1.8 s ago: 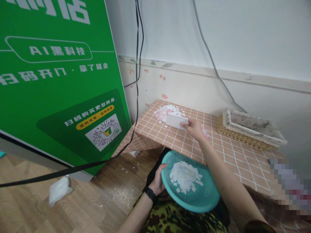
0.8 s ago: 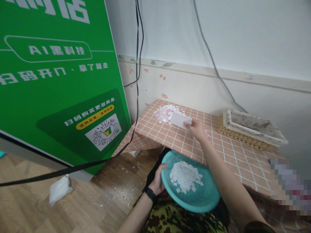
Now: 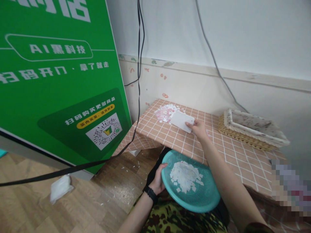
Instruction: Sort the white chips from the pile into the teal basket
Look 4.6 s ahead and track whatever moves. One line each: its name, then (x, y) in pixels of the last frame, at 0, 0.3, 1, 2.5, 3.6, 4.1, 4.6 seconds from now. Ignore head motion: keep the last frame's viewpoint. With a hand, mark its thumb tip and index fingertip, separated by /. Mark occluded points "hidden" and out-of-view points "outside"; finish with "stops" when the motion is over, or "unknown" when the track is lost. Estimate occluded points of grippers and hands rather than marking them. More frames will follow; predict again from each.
white plastic card: (182, 121) (182, 122) (180, 122) (180, 123) (174, 124) (173, 125) (173, 128)
right hand: (186, 123)/(186, 121) (185, 123)/(186, 121) (183, 124)/(184, 121) (183, 124)/(184, 121) (179, 125)/(178, 123) (178, 126)/(178, 127) (178, 129)/(178, 130)

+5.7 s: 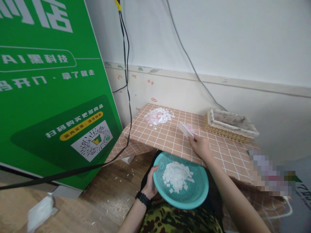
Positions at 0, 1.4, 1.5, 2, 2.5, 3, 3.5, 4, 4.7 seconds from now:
teal plastic basket: (180, 180) (175, 179) (173, 178) (176, 178) (174, 176) stops
white plastic card: (187, 131) (170, 121) (168, 121) (165, 123) (171, 122) (173, 122) stops
left hand: (159, 167)/(163, 168) (153, 166)/(158, 167) (151, 167)/(156, 168) (153, 168)/(158, 168) (152, 167)/(156, 167) stops
right hand: (191, 138)/(189, 138) (174, 123)/(174, 125) (174, 123)/(174, 126) (171, 124)/(170, 125) (176, 122)/(176, 125) (176, 124)/(179, 127) (176, 124)/(177, 126) (178, 124)/(178, 123) (176, 126)/(177, 128)

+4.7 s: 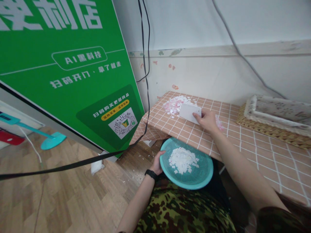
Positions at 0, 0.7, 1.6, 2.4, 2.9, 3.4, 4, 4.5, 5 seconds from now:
teal plastic basket: (186, 163) (186, 163) (186, 163) (186, 163) (186, 164) (186, 163) (175, 156) (169, 154) (165, 153)
white plastic card: (190, 113) (188, 113) (188, 116) (190, 115) (189, 115) (188, 116) (181, 115) (175, 111) (174, 111)
left hand: (164, 152)/(169, 152) (164, 152)/(169, 152) (164, 152)/(169, 152) (164, 152)/(168, 152) (164, 151)/(169, 151) (164, 152)/(168, 152) (155, 147)/(159, 147) (150, 145)/(154, 145) (147, 144)/(151, 144)
right hand: (194, 114)/(196, 117) (192, 114)/(194, 118) (192, 116)/(192, 116) (194, 115)/(193, 115) (193, 115)/(193, 116) (192, 116)/(192, 117) (185, 117)/(188, 122) (180, 113)/(184, 117) (179, 111)/(185, 114)

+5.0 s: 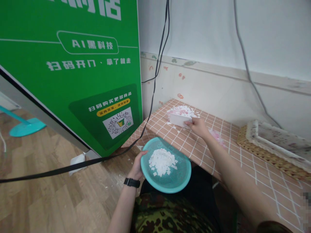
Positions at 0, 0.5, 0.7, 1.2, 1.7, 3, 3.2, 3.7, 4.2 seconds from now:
teal plastic basket: (166, 165) (165, 165) (165, 165) (159, 160) (161, 159) (163, 161) stops
white plastic card: (180, 121) (180, 123) (187, 125) (178, 125) (172, 131) (191, 125) (194, 124) (191, 120) (194, 122)
left hand: (148, 152)/(151, 152) (146, 152)/(150, 153) (146, 152)/(150, 153) (142, 150)/(146, 150) (142, 149)/(147, 147) (144, 150)/(148, 150) stops
right hand: (186, 122)/(191, 126) (185, 125)/(189, 130) (192, 129)/(191, 132) (183, 129)/(185, 135) (177, 135)/(177, 139) unknown

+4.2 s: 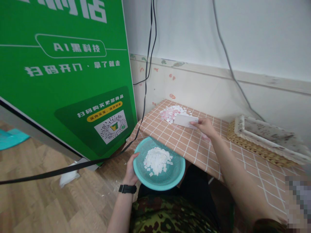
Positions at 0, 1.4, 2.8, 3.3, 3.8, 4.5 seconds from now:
teal plastic basket: (159, 164) (159, 164) (161, 166) (166, 170) (176, 177) (176, 181)
white plastic card: (186, 121) (188, 124) (165, 136) (205, 131) (223, 127) (211, 121)
left hand: (140, 154)/(145, 153) (141, 154)/(145, 153) (143, 155)/(145, 155) (148, 156)/(151, 156) (156, 160)/(159, 162) (155, 161)/(159, 164)
right hand: (191, 122)/(193, 125) (193, 126)/(194, 128) (172, 146)/(166, 139) (207, 138)/(208, 143) (224, 133)/(225, 137) (214, 125)/(215, 130)

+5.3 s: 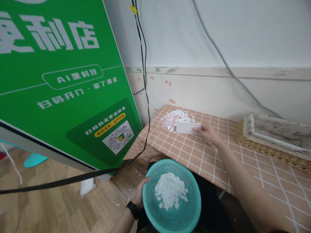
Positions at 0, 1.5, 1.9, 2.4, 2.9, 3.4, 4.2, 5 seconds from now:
white plastic card: (189, 128) (180, 129) (180, 131) (182, 131) (183, 133) (181, 131) (176, 131) (176, 132)
right hand: (194, 128)/(198, 132) (186, 132)/(188, 136) (186, 132)/(190, 137) (188, 132)/(193, 136) (188, 133)/(194, 137) (186, 133)/(189, 136) (180, 133)/(185, 138) (181, 134)/(184, 139)

